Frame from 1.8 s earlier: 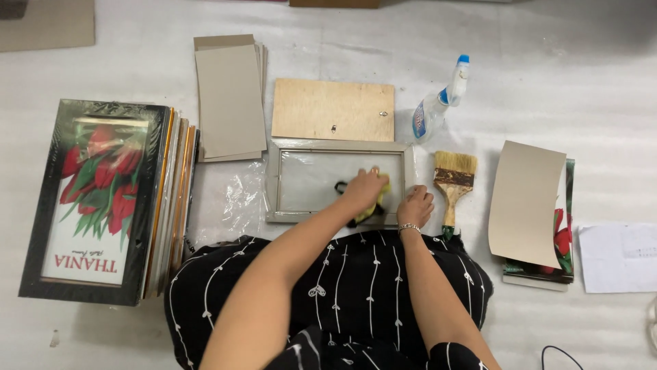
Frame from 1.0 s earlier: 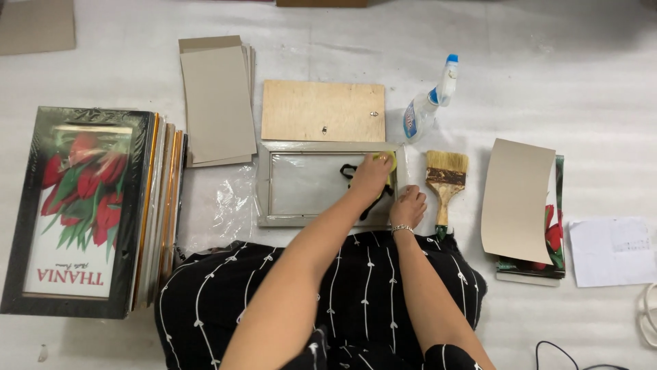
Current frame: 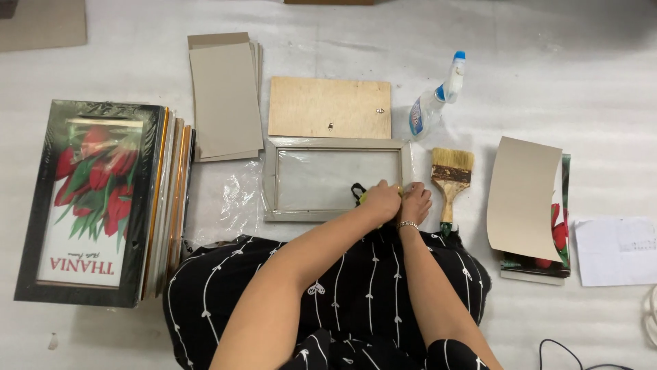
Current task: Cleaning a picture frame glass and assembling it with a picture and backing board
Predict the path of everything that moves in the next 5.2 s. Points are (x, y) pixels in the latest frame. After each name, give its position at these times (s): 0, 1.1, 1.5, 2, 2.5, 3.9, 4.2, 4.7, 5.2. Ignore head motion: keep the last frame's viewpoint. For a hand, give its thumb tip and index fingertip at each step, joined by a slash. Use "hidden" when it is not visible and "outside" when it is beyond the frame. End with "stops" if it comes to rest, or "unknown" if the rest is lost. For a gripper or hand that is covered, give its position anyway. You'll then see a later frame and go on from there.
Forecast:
yellow cleaning cloth with black trim: (374, 199) (368, 191) (310, 191) (363, 202) (320, 200) (236, 182) (240, 186) (235, 197) (231, 205)
left hand: (390, 198)/(389, 200) (378, 187)/(386, 177) (313, 191)/(320, 174) (376, 194)/(380, 194) (334, 193)/(335, 194) (253, 188)/(246, 170) (260, 191)/(251, 176) (272, 197)/(263, 177) (280, 206)/(277, 191)
right hand: (410, 191)/(413, 189) (410, 193)/(412, 190) (410, 192)/(413, 190) (411, 194)/(414, 191) (411, 191)/(413, 189) (408, 193)/(417, 184) (408, 196)/(421, 181) (427, 187)/(438, 176) (517, 236)/(510, 254)

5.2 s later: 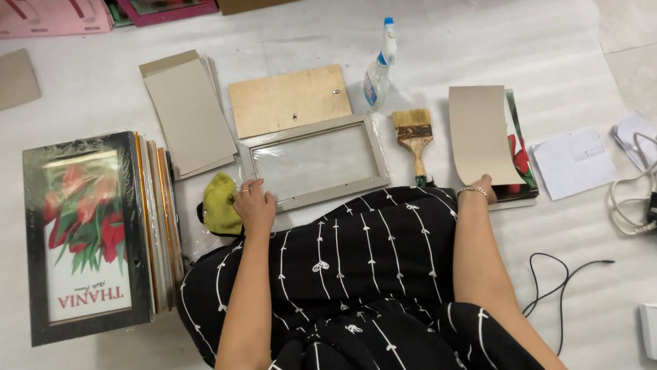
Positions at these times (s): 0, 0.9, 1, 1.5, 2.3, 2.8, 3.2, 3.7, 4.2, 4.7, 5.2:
yellow cleaning cloth with black trim: (221, 205) (221, 205) (221, 205) (221, 205) (221, 205) (221, 205) (221, 205) (221, 205) (177, 163) (147, 167) (181, 160)
picture sheet with beige back: (480, 136) (343, 148) (321, 150) (315, 161) stops
clear plastic sheet: (197, 218) (197, 218) (197, 218) (197, 218) (197, 218) (197, 218) (197, 218) (197, 218) (197, 218) (212, 191) (285, 156)
left hand: (268, 195)/(263, 182) (264, 169)/(284, 168) (287, 179)/(280, 168) (276, 197)/(270, 176) (303, 191)/(300, 172) (303, 190)/(303, 171) (304, 192)/(302, 172) (297, 182)/(289, 169) (196, 184)/(169, 165) (168, 192)/(137, 172) (199, 187)/(174, 162)
right hand: (489, 169)/(488, 187) (407, 146)/(410, 131) (386, 150)/(388, 138) (365, 161)/(374, 138) (350, 166)/(358, 148) (353, 167)/(353, 150) (346, 150)/(359, 133) (351, 156)/(363, 136) (278, 204)/(275, 201) (232, 230)/(229, 227) (335, 155)/(341, 134)

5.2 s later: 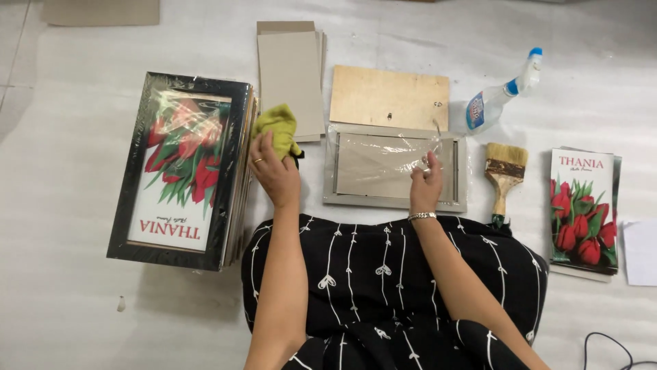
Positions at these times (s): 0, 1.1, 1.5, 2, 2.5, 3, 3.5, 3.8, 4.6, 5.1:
yellow cleaning cloth with black trim: (277, 132) (286, 168) stops
clear plastic sheet: (390, 162) (404, 164) (402, 164) (398, 165) (397, 162) (396, 162) (396, 161) (396, 162) (420, 174) (420, 174)
left hand: (283, 162)/(271, 131) (356, 189)/(359, 167) (358, 189)/(360, 168) (360, 191)/(361, 169) (360, 191)/(361, 168) (361, 189)/(361, 166) (353, 185)/(337, 161) (354, 181)/(337, 161) (353, 169)/(346, 163) (329, 145)/(322, 137)
right hand: (417, 170)/(431, 151) (451, 169)/(461, 158) (418, 190)/(439, 158) (471, 150)/(466, 155) (443, 160)/(448, 157) (422, 171)/(431, 155) (419, 179)/(433, 157) (424, 186)/(436, 159) (439, 115)/(444, 117) (486, 96)/(477, 95)

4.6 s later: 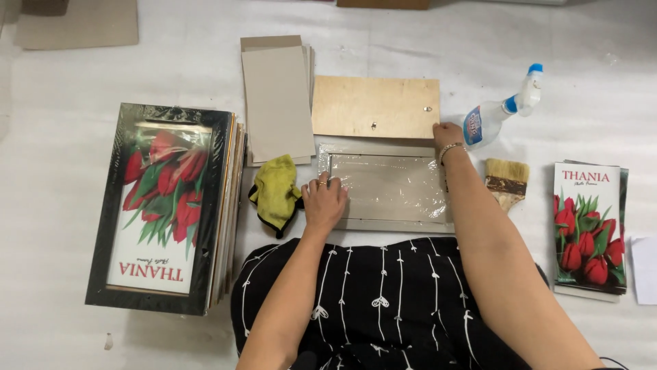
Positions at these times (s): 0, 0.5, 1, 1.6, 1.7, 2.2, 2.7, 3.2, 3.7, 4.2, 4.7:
wooden backing board: (376, 107) (386, 131) (360, 216) (335, 184) (328, 187) (338, 186) (349, 186) (366, 190) (380, 195) (384, 196) (387, 196)
left hand: (345, 189)/(337, 183) (315, 175)/(308, 166) (335, 168)/(323, 153) (276, 200)/(266, 190) (269, 203)/(257, 192) (283, 206)/(272, 199) (303, 202)/(283, 191) (318, 207)/(295, 196) (332, 211)/(311, 202) (340, 214)/(322, 188) (335, 208)/(328, 186)
right hand: (433, 125)/(438, 128) (480, 114)/(471, 113) (404, 133)/(399, 118) (431, 214)/(430, 190) (431, 214)/(430, 189) (428, 212)/(428, 188) (425, 209)/(427, 189) (421, 204)/(428, 188) (425, 203)/(436, 181) (433, 201)/(440, 179) (437, 201)/(444, 180)

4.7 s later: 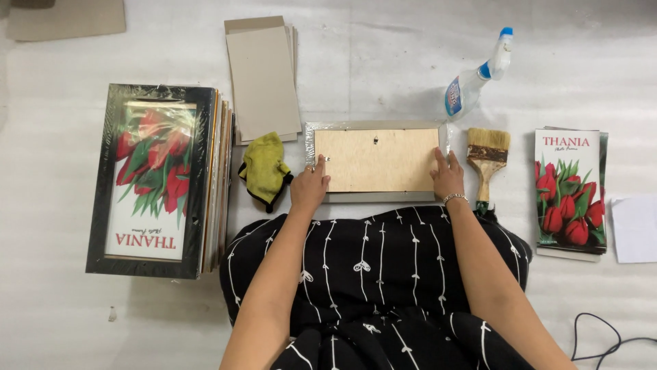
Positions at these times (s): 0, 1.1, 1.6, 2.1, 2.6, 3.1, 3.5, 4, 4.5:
left hand: (329, 178)/(322, 157) (330, 193)/(320, 165) (341, 196)/(312, 160) (344, 197)/(313, 163) (342, 197)/(311, 165) (347, 223)/(339, 191) (346, 220)/(343, 189) (339, 210)/(345, 188) (341, 203)/(347, 189)
right hand: (431, 170)/(437, 149) (408, 181)/(423, 152) (354, 196)/(356, 183) (351, 190)/(350, 188) (357, 187)/(356, 180) (354, 187)/(352, 172) stops

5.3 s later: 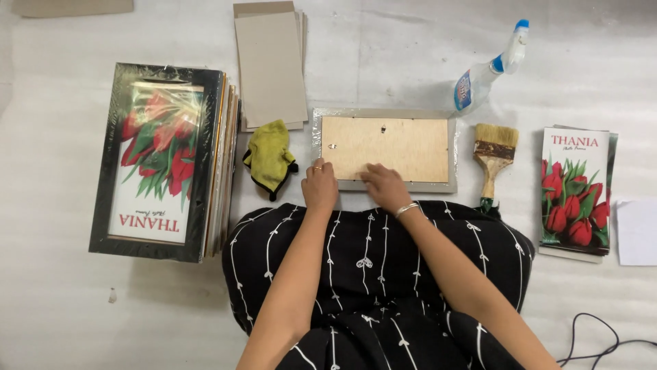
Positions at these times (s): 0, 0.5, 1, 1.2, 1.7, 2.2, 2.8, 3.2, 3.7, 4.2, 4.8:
left hand: (333, 180)/(329, 168) (332, 171)/(306, 154) (331, 174)/(316, 146) (332, 175)/(318, 145) (354, 183)/(369, 136) (353, 184)/(349, 146) (325, 161)/(309, 151) (325, 158)/(315, 152) (325, 159)/(316, 153) (343, 182)/(337, 151) (346, 185)/(345, 158)
right hand: (366, 183)/(359, 174) (427, 170)/(445, 151) (421, 176)/(437, 151) (421, 176)/(438, 151) (420, 175)/(437, 146) (419, 177)/(435, 145) (403, 168)/(414, 152) (401, 170)/(416, 153) (402, 171)/(418, 153) (392, 179)/(395, 162) (402, 187)/(408, 183)

